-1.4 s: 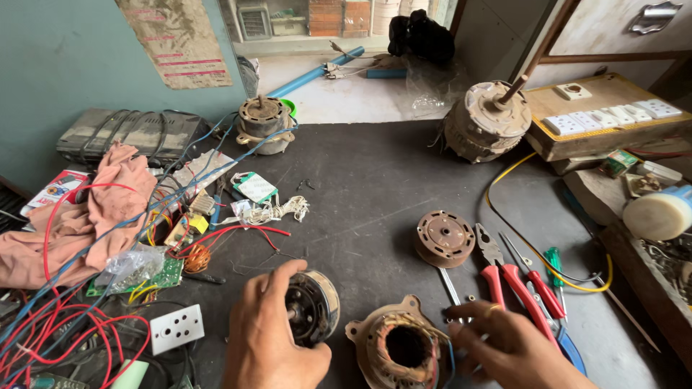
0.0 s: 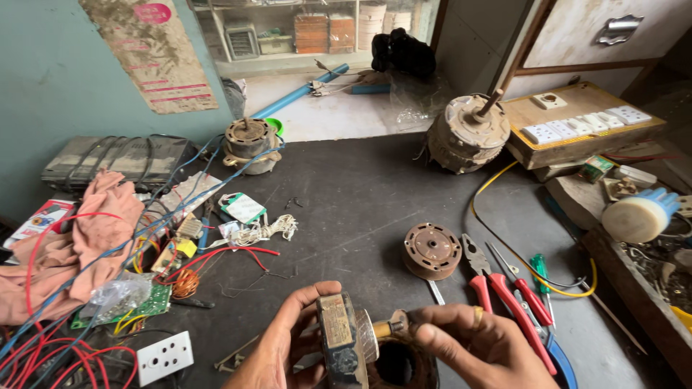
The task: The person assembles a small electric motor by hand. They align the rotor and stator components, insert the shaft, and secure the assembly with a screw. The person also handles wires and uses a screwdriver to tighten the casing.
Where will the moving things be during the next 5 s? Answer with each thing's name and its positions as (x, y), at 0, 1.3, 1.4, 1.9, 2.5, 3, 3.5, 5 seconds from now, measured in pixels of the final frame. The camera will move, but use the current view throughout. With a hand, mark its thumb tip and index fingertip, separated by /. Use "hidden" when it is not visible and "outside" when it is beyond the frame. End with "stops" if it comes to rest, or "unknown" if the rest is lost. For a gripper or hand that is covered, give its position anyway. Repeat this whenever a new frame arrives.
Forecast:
black motor housing with rotor and shaft: (346, 340) (327, 338) (328, 343) (333, 365) (340, 372) (335, 368) (322, 357) (372, 355)
flanged stator with copper windings and lead wires: (400, 365) (396, 361) (397, 361) (388, 361) (389, 365) (391, 359) (392, 366) (425, 341)
left hand: (328, 370)/(337, 288) (339, 388)/(316, 290) outside/(317, 296) outside/(335, 310) outside/(344, 318) outside/(339, 314) outside/(323, 304) outside/(362, 303)
right hand: (430, 335)/(421, 324) (437, 344)/(444, 341) (432, 341)/(436, 339) (419, 335)/(417, 335) (415, 333)/(411, 340) (439, 331)/(434, 339) outside/(403, 304) (446, 323)/(425, 307)

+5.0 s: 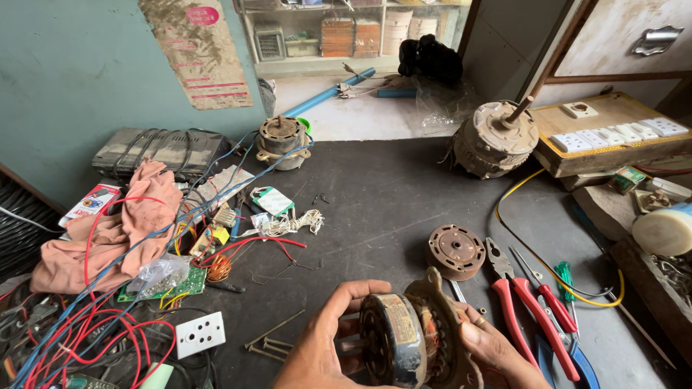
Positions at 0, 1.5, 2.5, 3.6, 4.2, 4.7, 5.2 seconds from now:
black motor housing with rotor and shaft: (394, 339) (387, 331) (406, 341) (417, 331) (412, 331) (408, 337) (407, 341)
flanged stator with copper windings and lead wires: (441, 335) (431, 369) stops
left hand: outside/(384, 292) (364, 354)/(384, 280) (385, 356)/(391, 290) (403, 302)/(414, 308) (385, 311)/(388, 294) (377, 312)/(395, 302) (375, 304)/(410, 306)
right hand: (463, 318)/(441, 304) (435, 357)/(436, 303) (449, 370)/(430, 318) (448, 375)/(442, 310) (450, 303)/(458, 333) (456, 367)/(445, 320) (454, 371)/(446, 360)

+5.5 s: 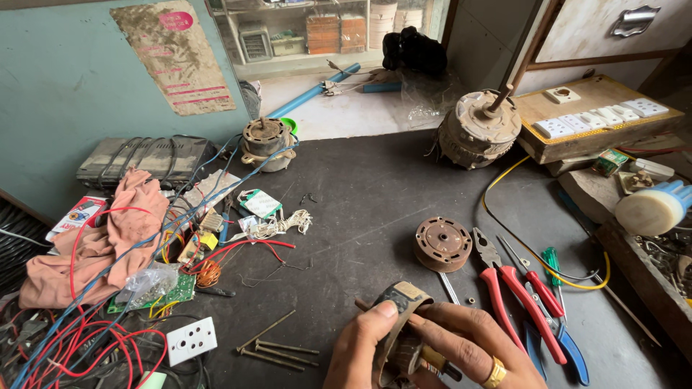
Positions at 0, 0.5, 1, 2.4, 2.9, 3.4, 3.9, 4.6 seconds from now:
black motor housing with rotor and shaft: (398, 331) (393, 332) (394, 333) (340, 322) (335, 326) (336, 324) (341, 322) (392, 320)
flanged stator with copper windings and lead wires: (408, 368) (408, 368) (408, 368) (408, 368) (408, 368) (389, 367) (422, 324) (424, 326)
left hand: (382, 306)/(400, 304) (378, 303)/(388, 297) (379, 302)/(391, 299) (319, 297)/(340, 293) (324, 292)/(326, 296) (321, 293)/(324, 294) (325, 308)/(330, 289) (395, 325)/(367, 277)
right hand: (425, 370)/(419, 325) (420, 378)/(428, 312) (423, 372)/(438, 286) outside/(425, 292) (431, 370)/(411, 316) outside/(396, 304) (510, 285)/(451, 272) (459, 338)/(444, 279)

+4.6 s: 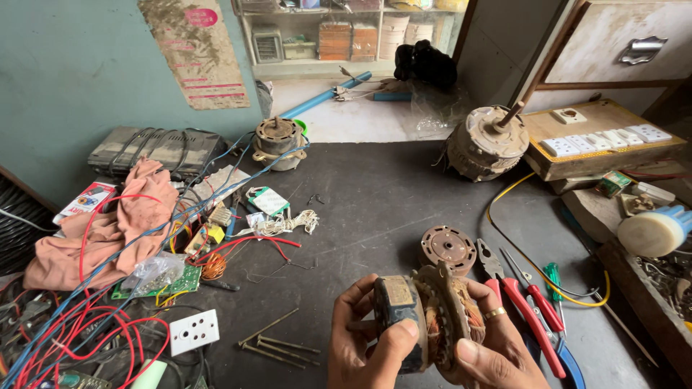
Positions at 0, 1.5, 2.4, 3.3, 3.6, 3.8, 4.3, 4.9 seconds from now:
black motor housing with rotor and shaft: (400, 322) (407, 328) (419, 323) (368, 330) (369, 329) (370, 329) (372, 328) (364, 324)
flanged stator with copper windings and lead wires: (446, 322) (453, 329) (460, 325) (411, 334) (397, 334) (387, 338) (369, 332) (364, 327)
left hand: (404, 326)/(376, 279) (404, 312)/(390, 287) (441, 338)/(399, 280) (405, 321)/(405, 300) (362, 301)/(387, 299) (354, 304)/(377, 300) (332, 305)/(360, 298) (326, 308)/(348, 299)
right hand: (465, 344)/(450, 286) (451, 380)/(459, 283) (452, 376)/(456, 274) outside/(436, 277) (398, 383)/(418, 303) (412, 321)/(413, 290) (431, 358)/(426, 318) (452, 336)/(447, 328)

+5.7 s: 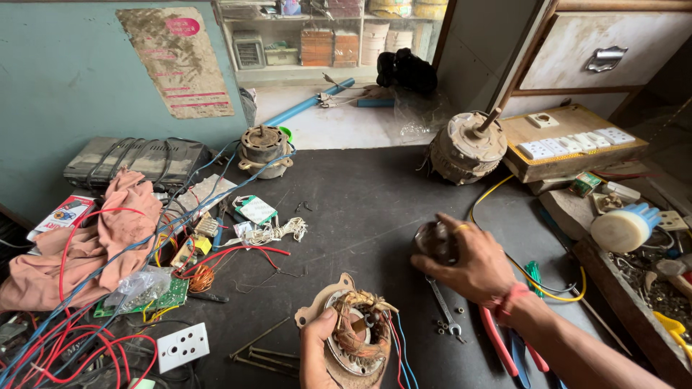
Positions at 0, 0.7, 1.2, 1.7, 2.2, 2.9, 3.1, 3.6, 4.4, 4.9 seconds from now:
flanged stator with copper windings and lead wires: (353, 335) (377, 343) (375, 344) (375, 347) (377, 339) (376, 336) (376, 345) stops
rusty brown slotted motor end cover: (437, 244) (474, 333) (466, 338) (454, 347) (472, 343) (476, 349) (477, 349) (485, 347) (496, 354) (495, 361)
left hand: (322, 313)/(339, 304) (359, 313)/(353, 320) (347, 309)/(353, 318) (375, 345)/(363, 307) (378, 321)/(330, 305) (387, 320)/(353, 295) (392, 319)/(358, 288) outside outside (440, 383)/(441, 381)
right hand: (417, 265)/(444, 214) (512, 301)/(477, 293) (497, 306)/(461, 301) (488, 317)/(451, 313) (503, 311)/(465, 310) (509, 315)/(464, 308) (508, 316)/(464, 305) (515, 312)/(473, 302) (520, 317)/(470, 319) (520, 325)/(472, 326)

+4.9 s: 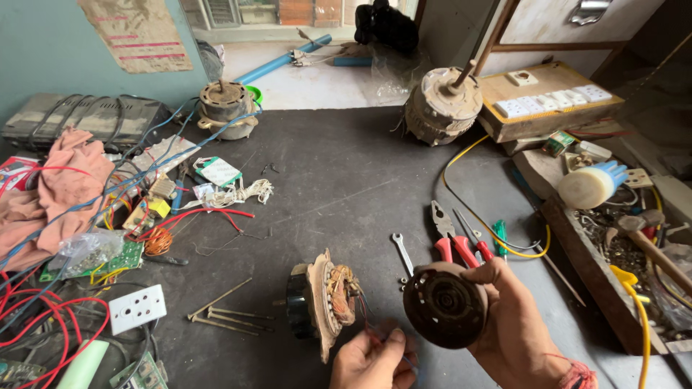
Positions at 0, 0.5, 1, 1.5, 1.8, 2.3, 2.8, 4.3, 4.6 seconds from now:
rusty brown slotted motor end cover: (446, 305) (468, 325) (463, 323) (462, 326) (460, 329) (461, 337) (456, 346) (451, 344) (457, 343)
left hand: (399, 332)/(402, 330) (403, 327)/(386, 335) (399, 323)/(371, 336) (402, 327)/(357, 339) (402, 327)/(390, 336) (424, 322)/(422, 329) (415, 325)/(404, 314) (425, 327)/(401, 323) (420, 317)/(405, 322)
right hand: (473, 271)/(429, 275) (503, 295)/(460, 292) (492, 294)/(453, 294) (486, 293)/(449, 295) (483, 295)/(447, 297) (484, 304)/(446, 307) (484, 313)/(448, 314) (482, 310)/(450, 313) (484, 308)/(443, 306)

